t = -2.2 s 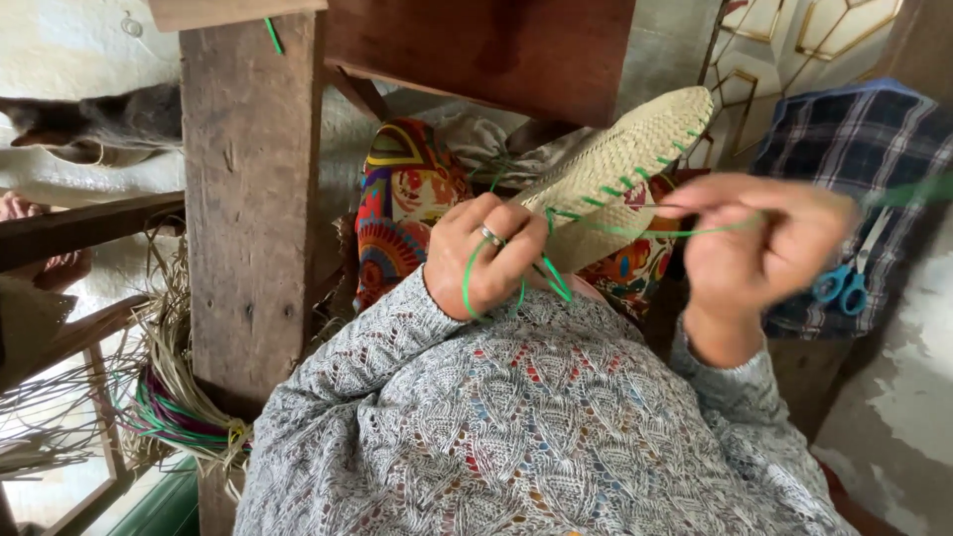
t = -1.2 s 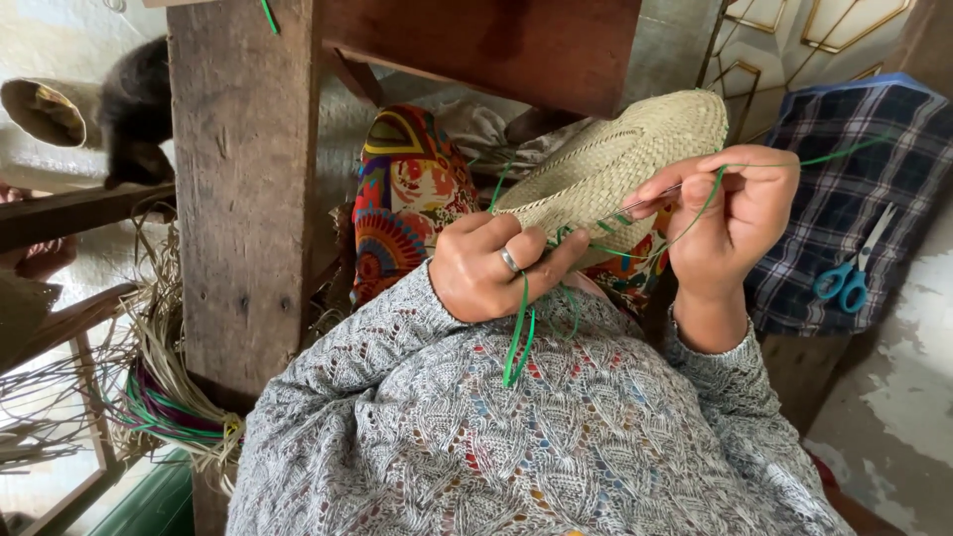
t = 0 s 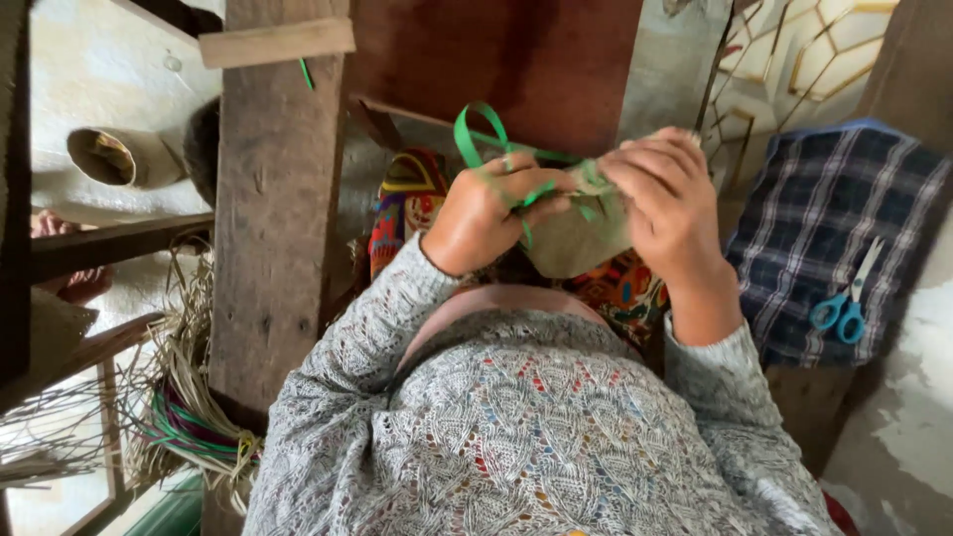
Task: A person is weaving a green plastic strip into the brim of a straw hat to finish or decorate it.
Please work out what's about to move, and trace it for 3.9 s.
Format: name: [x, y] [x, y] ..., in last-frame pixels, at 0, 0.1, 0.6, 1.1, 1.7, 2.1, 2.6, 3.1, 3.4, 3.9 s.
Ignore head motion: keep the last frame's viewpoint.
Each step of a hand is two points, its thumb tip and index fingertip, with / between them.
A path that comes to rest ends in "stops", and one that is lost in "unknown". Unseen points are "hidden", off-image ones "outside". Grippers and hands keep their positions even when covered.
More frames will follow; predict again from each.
woven straw hat: [584, 223] [592, 214] [577, 200] [581, 232] [593, 221] [598, 228] [556, 212] stops
long green plastic strip: [479, 137] [443, 115] [567, 3] [585, 32] [710, 190] [708, 206] [513, 55] [530, 106] [527, 105] [533, 128]
left hand: [573, 209]/[573, 182] [557, 216]/[577, 161] [551, 142]/[548, 101] [573, 147]/[570, 149] [577, 179]/[591, 169] [568, 169]/[591, 169] [522, 147]/[518, 137] [525, 153]/[523, 142] [526, 160]/[523, 150] [532, 165]/[531, 156]
right hand: [632, 174]/[605, 157] [663, 138]/[622, 130] [688, 93]/[673, 91] [614, 124]/[627, 110] [758, 155]/[780, 174] [797, 187]/[770, 199] [586, 177]/[588, 162] [557, 206]/[564, 211] [547, 171]/[545, 152] [574, 216]/[568, 212]

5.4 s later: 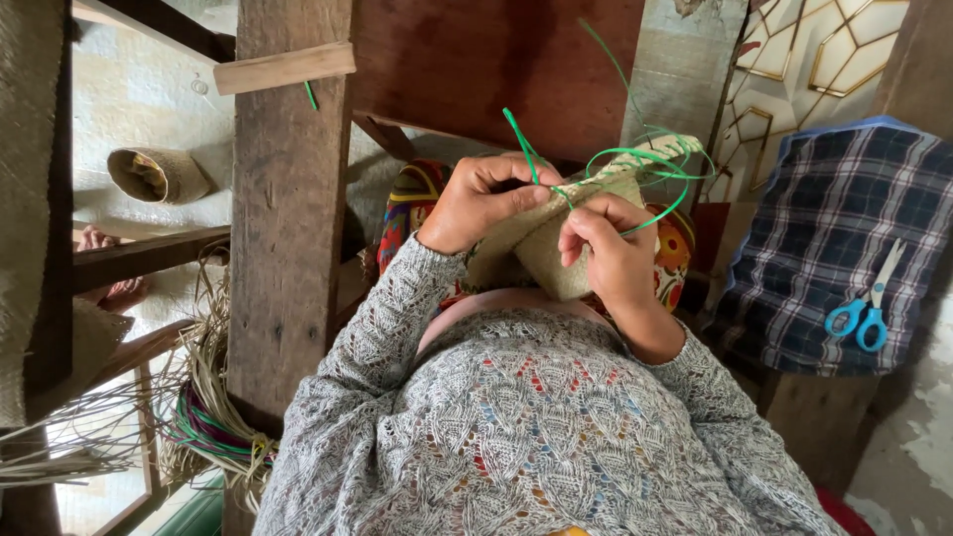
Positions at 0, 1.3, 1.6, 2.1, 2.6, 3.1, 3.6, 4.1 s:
woven straw hat: [558, 226] [557, 216] [555, 210] [554, 200] [549, 199] [551, 199] [542, 215] [543, 211]
long green plastic strip: [625, 164] [659, 157] [649, 145] [611, 110] [603, 110] [557, 231] [602, 229] [603, 244]
left hand: [550, 199]/[556, 183] [539, 190]/[543, 164] [545, 177]/[544, 167] [538, 164]/[537, 164] [530, 180]/[534, 156] [513, 173]/[521, 152] [527, 174]/[537, 157] [522, 168]/[528, 149]
right hand: [572, 216]/[570, 233] [556, 186]/[563, 185] [554, 175]/[563, 176] [551, 174]/[557, 176] [540, 175]/[550, 178] [559, 284]/[555, 240] [543, 178]/[535, 176] [548, 203]/[552, 208]

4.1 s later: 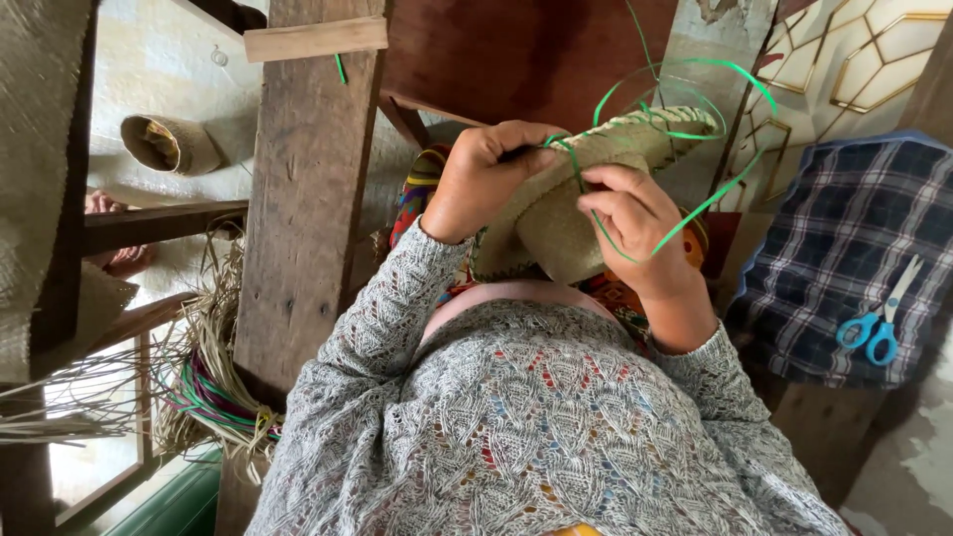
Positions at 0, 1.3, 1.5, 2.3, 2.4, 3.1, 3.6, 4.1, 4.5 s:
woven straw hat: [573, 201] [574, 202] [570, 204] [570, 209] [568, 213] [604, 218] [577, 206] stops
long green plastic strip: [633, 238] [663, 93] [678, 98] [601, 68] [640, 57] [668, 122] [535, 68] [548, 78] [577, 133]
left hand: [556, 156]/[564, 137] [545, 148]/[547, 140] [558, 149]/[557, 140] [546, 141]/[543, 155] [543, 140]/[542, 154] [570, 169]/[594, 162] [552, 166]/[552, 160] stops
right hand: [579, 194]/[583, 198] [557, 175]/[562, 193] [563, 177]/[565, 195] [603, 156]/[577, 152] [590, 158]/[567, 156] [758, 5]/[735, 58] [632, 184]/[618, 173] [564, 185]/[565, 192] [571, 178]/[568, 152]

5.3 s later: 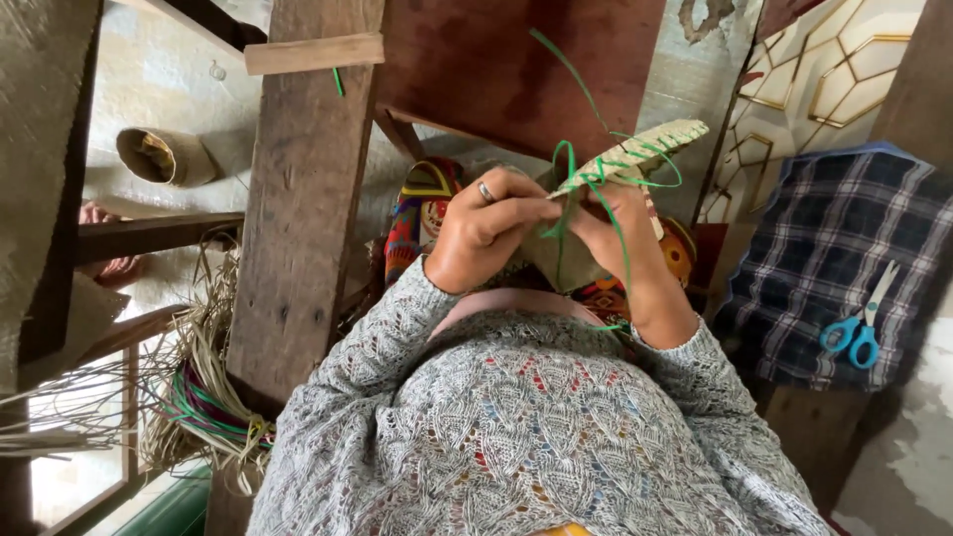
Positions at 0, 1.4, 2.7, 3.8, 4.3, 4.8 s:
long green plastic strip: [596, 201] [600, 214] [587, 201] [603, 194] [591, 187] [681, 197]
left hand: [541, 206]/[559, 204] [578, 182]/[591, 189] [574, 147]/[584, 145] [553, 203]/[579, 163] [550, 183]/[567, 157] [547, 177]/[555, 146]
right hand: [544, 199]/[568, 226] [559, 220]/[558, 218] [578, 251]/[566, 237] [565, 236]/[566, 218] [566, 204]/[575, 213] [567, 188]/[577, 181]

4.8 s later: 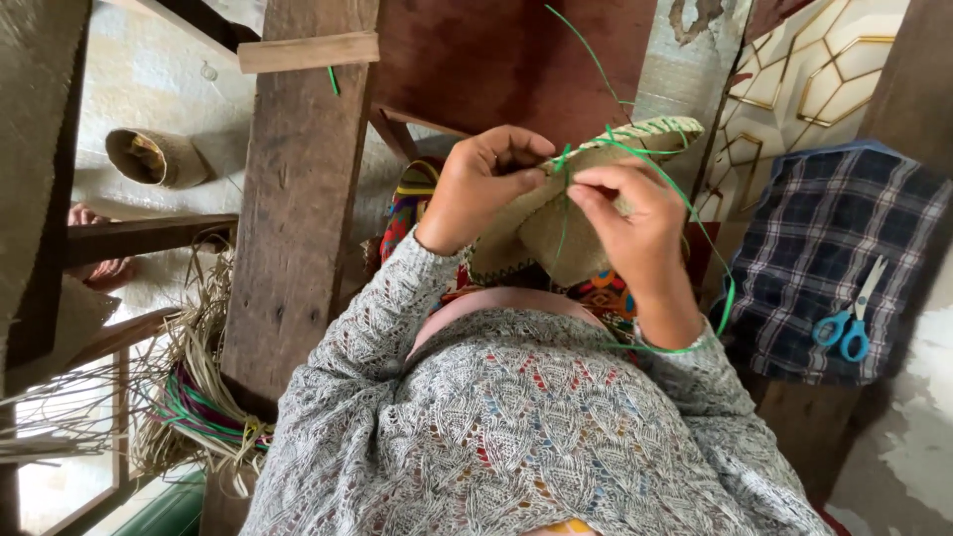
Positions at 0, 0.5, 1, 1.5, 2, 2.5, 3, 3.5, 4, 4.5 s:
woven straw hat: [566, 211] [568, 207] [563, 205] [566, 203] [576, 173] [555, 194] [553, 202] [554, 197] [558, 199] [556, 205]
long green plastic strip: [677, 194] [681, 189] [655, 187] [664, 163] [617, 53] [557, 74] [562, 78] [563, 95] [521, 199] [581, 171]
left hand: [544, 174]/[552, 143] [561, 180]/[568, 159] [552, 163]/[549, 143] [549, 153]/[552, 140] [514, 119]/[516, 116] [523, 143]/[527, 138] [529, 152]/[530, 110] [525, 156]/[535, 127] [520, 145]/[527, 123] [529, 156]/[536, 131]
right hand: [565, 185]/[575, 178] [571, 167]/[579, 173] [559, 172]/[559, 183] [562, 169]/[565, 188] [514, 227]/[516, 245] [542, 135]/[544, 122] [533, 150]/[537, 147] [569, 152]/[569, 156] [560, 158]/[556, 167] [549, 224]/[559, 236]

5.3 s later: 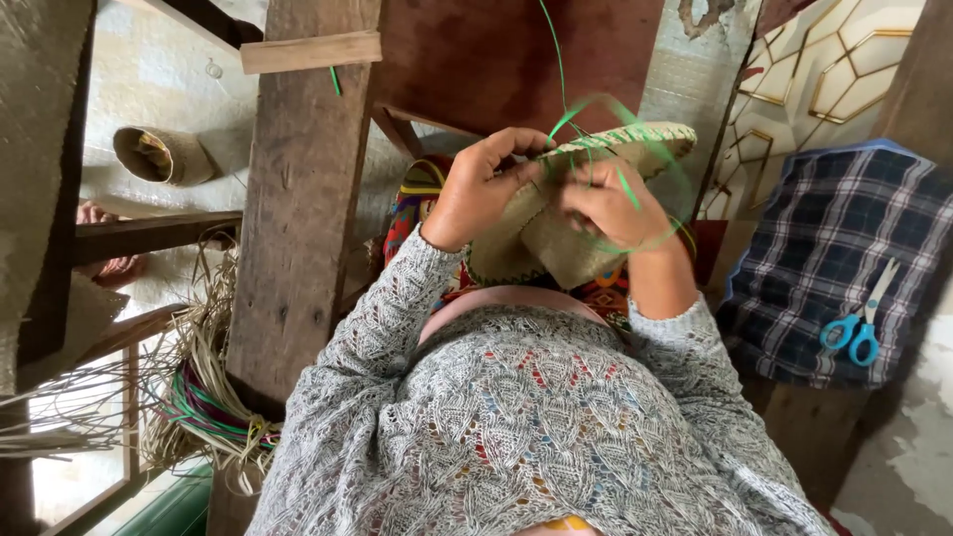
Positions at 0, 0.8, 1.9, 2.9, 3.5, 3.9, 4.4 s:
long green plastic strip: [610, 149] [624, 144] [616, 168] [579, 186] [578, 138] [563, 123] [573, 239]
thin metal needle: [594, 140] [587, 133] [599, 134] [603, 134] [613, 144] [613, 139] [596, 127]
left hand: [541, 162]/[546, 135] [523, 147]/[531, 125] [532, 159]/[539, 135] [529, 154]/[539, 135] [545, 163]/[553, 149] [544, 156]/[550, 143] [540, 151]/[543, 139]
right hand: [556, 199]/[572, 215] [575, 271]/[580, 282] [566, 185]/[576, 205] [581, 203]/[560, 167] [559, 171]/[561, 178] [556, 200]/[557, 202] [566, 163]/[564, 152]

